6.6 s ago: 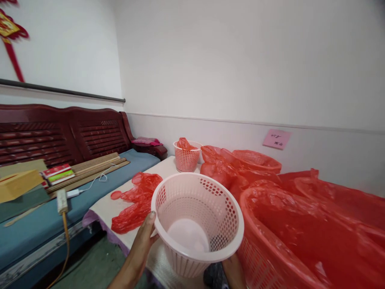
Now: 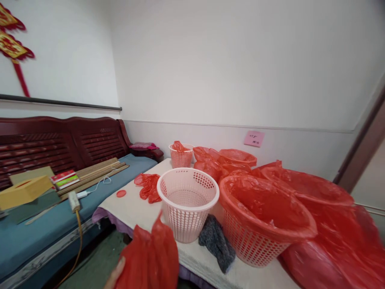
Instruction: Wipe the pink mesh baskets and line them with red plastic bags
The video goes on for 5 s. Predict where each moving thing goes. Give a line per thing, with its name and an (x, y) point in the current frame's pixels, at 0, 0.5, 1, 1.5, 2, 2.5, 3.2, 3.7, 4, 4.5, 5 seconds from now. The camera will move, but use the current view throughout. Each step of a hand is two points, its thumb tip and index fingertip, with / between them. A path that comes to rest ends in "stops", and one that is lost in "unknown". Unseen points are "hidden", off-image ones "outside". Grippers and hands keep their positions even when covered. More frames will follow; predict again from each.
pink mesh basket: (187, 203) (187, 203) (187, 203) (187, 203) (187, 203) (187, 203) (187, 203) (184, 208) (180, 213) stops
red plastic bag: (149, 258) (118, 196) (159, 149) (156, 149) (188, 176) (193, 187) (188, 198) (188, 197) (184, 210) stops
right hand: (190, 261)/(187, 273) (207, 234)/(200, 237) (222, 203)/(222, 186) (219, 190)/(210, 180) (210, 183)/(211, 173) (203, 196)/(199, 196) (208, 214)/(204, 212) (208, 215)/(201, 207) (210, 228)/(201, 214) (215, 226)/(211, 213) (216, 230)/(210, 213)

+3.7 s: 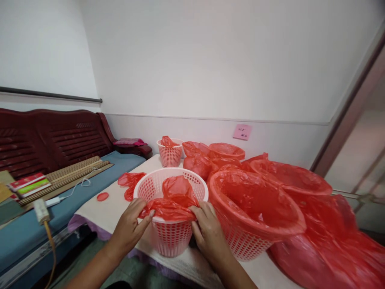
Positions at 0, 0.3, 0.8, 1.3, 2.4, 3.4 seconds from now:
pink mesh basket: (171, 211) (166, 218) (167, 220) (167, 218) (167, 223) (171, 222)
red plastic bag: (174, 201) (169, 216) (169, 218) (168, 218) (170, 219) (165, 210)
left hand: (153, 210)/(150, 214) (144, 237)/(145, 232) (132, 239)/(132, 241) (138, 245)/(138, 236) (173, 206)/(163, 220) (137, 206)/(134, 205)
right hand: (196, 219)/(188, 211) (198, 234)/(189, 219) (204, 231)/(199, 217) (205, 235)/(198, 217) (195, 237)/(188, 221) (198, 230)/(196, 213)

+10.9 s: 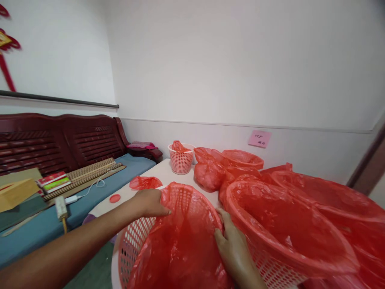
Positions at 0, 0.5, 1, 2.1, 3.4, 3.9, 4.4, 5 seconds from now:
pink mesh basket: (171, 249) (171, 247) (170, 243) (188, 229) (183, 231) (182, 229) stops
red plastic bag: (182, 242) (175, 237) (176, 235) (189, 216) (182, 219) (183, 216) (183, 213) (184, 213)
right hand: (218, 226)/(214, 208) (219, 230)/(215, 207) (218, 228)/(214, 207) (226, 218)/(223, 203) (222, 214)/(225, 207) (230, 227)/(230, 216) (225, 246)/(220, 232) (228, 243)/(224, 243)

